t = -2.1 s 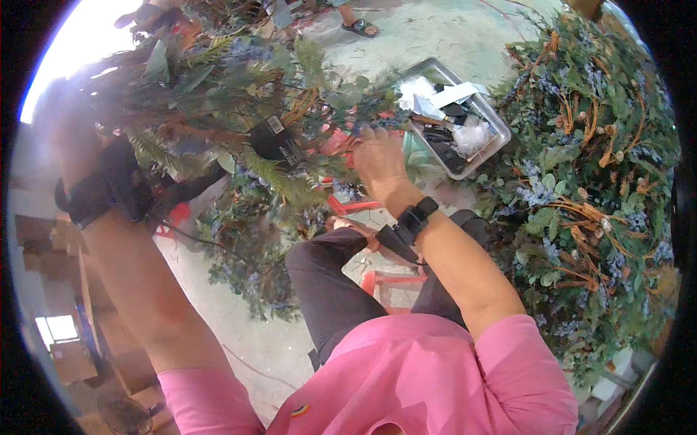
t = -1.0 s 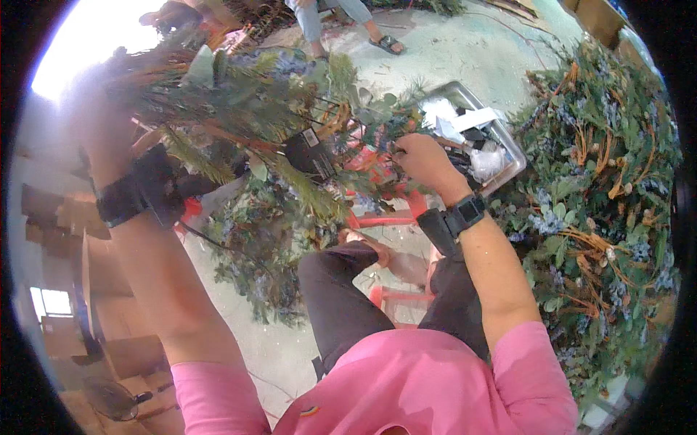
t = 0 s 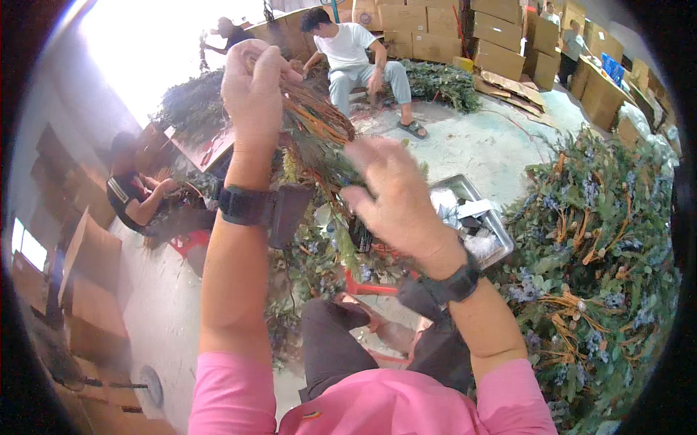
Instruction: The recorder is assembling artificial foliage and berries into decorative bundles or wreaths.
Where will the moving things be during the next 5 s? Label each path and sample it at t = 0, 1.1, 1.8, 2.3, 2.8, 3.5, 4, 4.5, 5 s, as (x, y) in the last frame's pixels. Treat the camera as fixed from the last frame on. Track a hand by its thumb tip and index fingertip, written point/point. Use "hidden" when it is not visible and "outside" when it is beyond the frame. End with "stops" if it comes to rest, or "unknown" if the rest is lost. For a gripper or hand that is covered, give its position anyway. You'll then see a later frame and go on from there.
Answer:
artificial foliage swag with blue berries: (321, 179) (374, 188) (376, 189) (371, 191) (363, 193) (304, 188) (322, 165) (345, 177) (329, 169)
left hand: (268, 50)/(269, 52) (347, 43)/(342, 42) (364, 63)/(353, 58) (322, 62)/(318, 58) (303, 68)/(299, 63) (195, 90)/(200, 95) (253, 3)/(250, 14) (294, 35)/(291, 46) (283, 39)/(275, 50)
right hand: (358, 184)/(359, 150) (411, 169)/(411, 167) (412, 154)/(413, 145) (406, 166)/(405, 162) (389, 145)/(389, 142) (422, 244)/(423, 245) (450, 260)/(448, 265) (434, 245)/(435, 248) (385, 208)/(378, 193)

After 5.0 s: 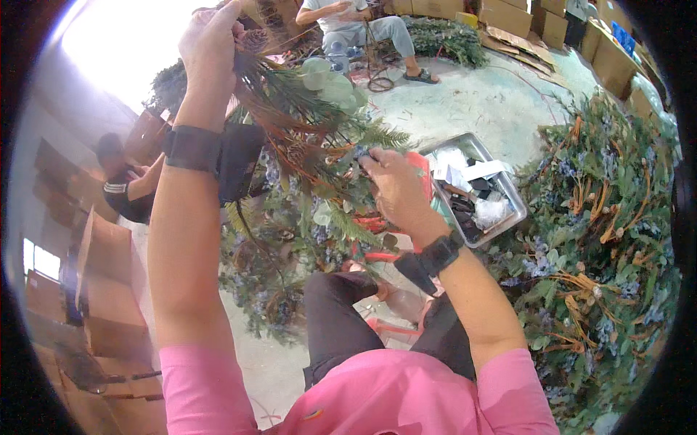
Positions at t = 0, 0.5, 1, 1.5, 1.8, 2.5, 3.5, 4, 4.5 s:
artificial foliage swag with blue berries: (305, 141) (302, 148) (300, 149) (305, 152) (304, 148) (301, 145) (281, 157) (283, 164) (288, 145)
left hand: (233, 4)/(227, 18) (233, 5)/(227, 19) (234, 1)/(236, 14) (237, 2)/(239, 20) (233, 2)/(237, 22) (240, 3)/(238, 18) (238, 10)/(238, 24) (223, 24)/(214, 39) (209, 33)/(202, 44)
right hand: (378, 179)/(369, 162) (373, 145)/(365, 138) (380, 147)/(379, 148) (376, 132)/(377, 136) (373, 154)/(373, 174) (367, 150)/(367, 150) (281, 137)/(266, 127) (318, 114)/(312, 85) (271, 181)/(271, 173)

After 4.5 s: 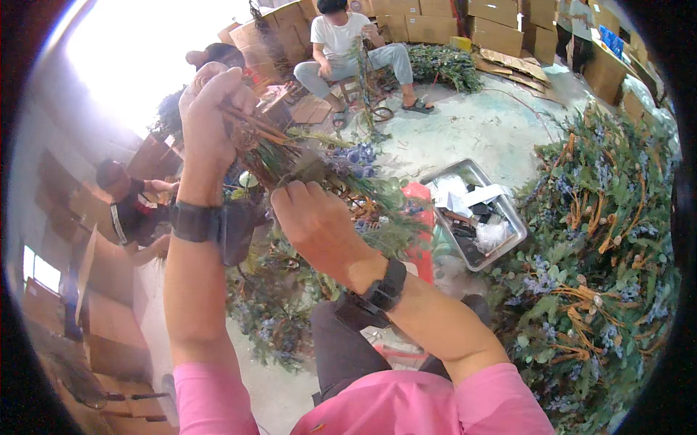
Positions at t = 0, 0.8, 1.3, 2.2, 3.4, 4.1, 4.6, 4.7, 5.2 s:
artificial foliage swag with blue berries: (305, 185) (281, 220) (300, 219) (334, 166) (348, 165) (343, 166) (345, 175) (338, 173) (349, 171)
left hand: (231, 75)/(225, 85) (202, 131)/(193, 152) (207, 116)/(204, 115) outside (272, 36)/(260, 37) (275, 47)/(262, 45) (264, 52)/(257, 45) (252, 53)/(246, 39) (260, 25)/(257, 26)
right hand: (288, 217)/(289, 209) (291, 163)/(294, 158) (373, 123)/(375, 120) (487, 268)/(484, 273) (409, 234)/(413, 238) (412, 223)/(412, 218) (405, 244)/(407, 240) (402, 247)/(402, 240) (411, 236)/(411, 231)

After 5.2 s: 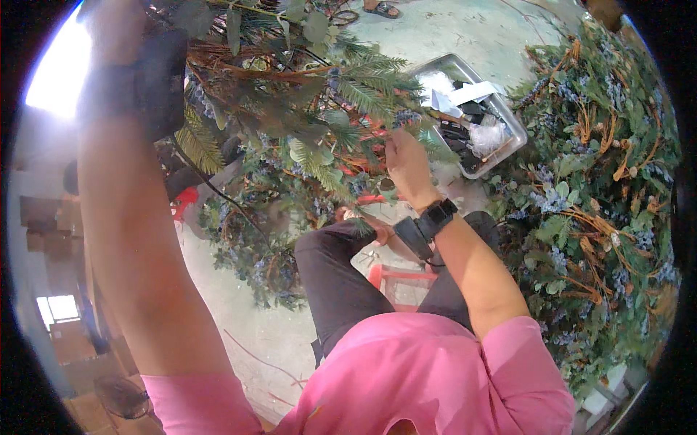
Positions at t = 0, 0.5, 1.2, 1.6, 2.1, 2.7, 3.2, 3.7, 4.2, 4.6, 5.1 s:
artificial foliage swag with blue berries: (278, 82) (270, 75) (268, 97) (275, 93) (263, 106) (261, 172) (265, 182) (252, 183) (245, 187) (244, 190) (239, 187)
right hand: (387, 148)/(386, 142) (387, 136)/(382, 124) (372, 143)/(375, 140) (400, 128)/(405, 128) (417, 167)/(408, 144) (465, 147)/(455, 144) (410, 141)/(408, 138) (398, 141)/(392, 137) (421, 101)/(424, 99) (384, 120)/(371, 117) (386, 106)/(379, 100)

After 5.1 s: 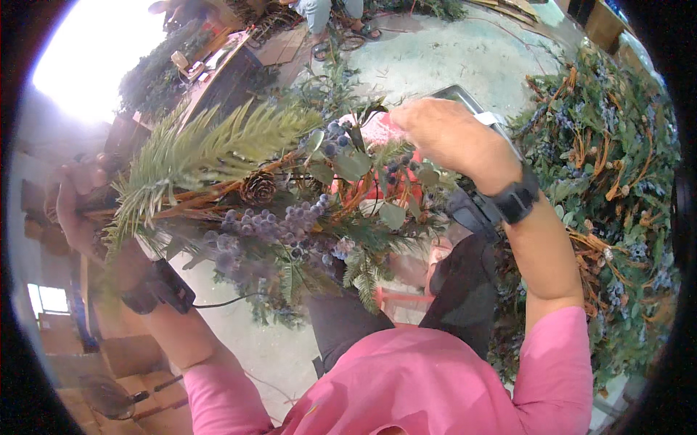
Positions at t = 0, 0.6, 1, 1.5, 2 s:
artificial foliage swag with blue berries: (267, 196) (247, 204) (250, 208) (274, 203) (274, 227)
left hand: (61, 195)/(62, 178) (61, 184)/(65, 173) (61, 200)/(60, 197) (64, 208)/(65, 199) (88, 243)/(89, 227)
right hand: (403, 131)/(396, 126) (382, 187)/(382, 185) (309, 145)/(306, 145) (347, 86)/(347, 79) (437, 205)/(437, 199)

